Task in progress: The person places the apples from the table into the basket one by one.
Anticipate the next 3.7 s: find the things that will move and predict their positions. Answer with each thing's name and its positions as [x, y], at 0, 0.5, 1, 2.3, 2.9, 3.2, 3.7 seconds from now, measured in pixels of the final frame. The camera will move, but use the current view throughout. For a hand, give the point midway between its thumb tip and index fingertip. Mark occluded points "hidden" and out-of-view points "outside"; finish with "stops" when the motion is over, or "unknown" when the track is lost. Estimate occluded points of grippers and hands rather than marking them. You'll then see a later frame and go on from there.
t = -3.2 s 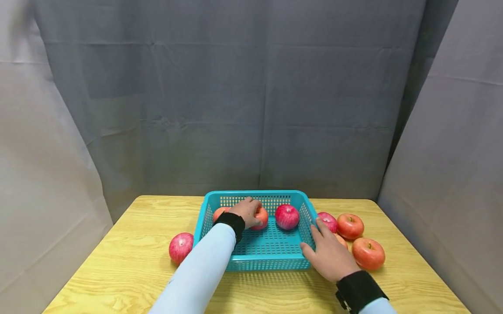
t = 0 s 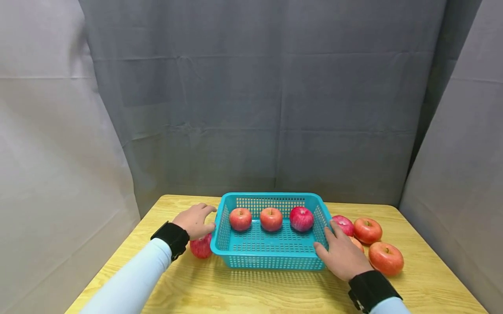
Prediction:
crimson apple: [202, 245] [202, 245] [202, 244] [200, 222] [209, 208] [221, 206] [241, 210]
left hand: [224, 216] [219, 230] [220, 237] [216, 219] [224, 206] [236, 204] [255, 209]

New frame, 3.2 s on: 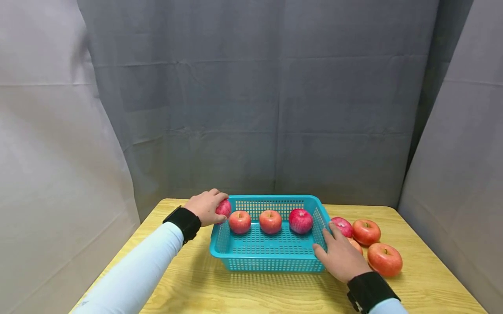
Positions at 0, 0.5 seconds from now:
crimson apple: [221, 208] [241, 213]
left hand: [235, 207] [254, 212]

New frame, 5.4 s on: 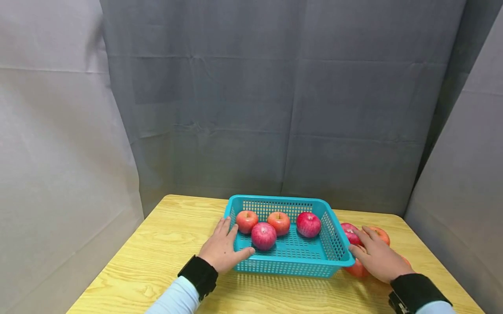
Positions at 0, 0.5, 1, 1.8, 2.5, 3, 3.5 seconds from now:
large orange-red apple: [395, 270] [395, 270] [393, 267] [395, 272] [373, 241] [341, 229] [316, 224]
right hand: [354, 236] [382, 255] [384, 259] [388, 265] [369, 237] [339, 224] [315, 220]

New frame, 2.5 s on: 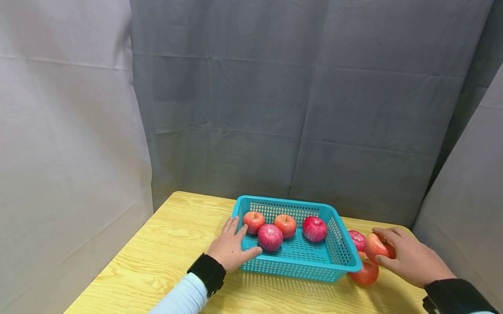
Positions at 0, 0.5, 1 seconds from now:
large orange-red apple: [380, 249] [348, 234] [324, 228]
right hand: [376, 244] [346, 229] [322, 224]

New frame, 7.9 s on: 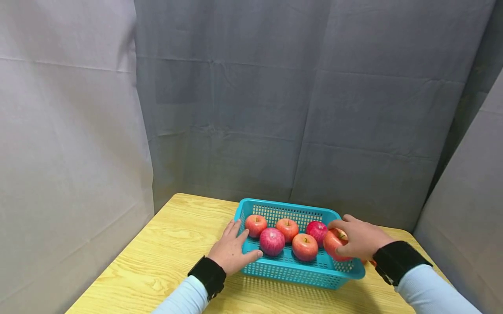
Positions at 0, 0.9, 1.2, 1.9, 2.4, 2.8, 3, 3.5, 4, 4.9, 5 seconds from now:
large orange-red apple: [339, 245] [329, 258] [327, 260] stops
crimson apple: [357, 246] [357, 246] [357, 246] [357, 246] [357, 246] [357, 246] [357, 246] [357, 246] [355, 246] [364, 241] [366, 240]
right hand: [336, 239] [327, 255] [325, 257] [324, 258] [327, 249] [346, 237] [354, 237] [356, 242] [353, 242] [363, 238] [365, 236]

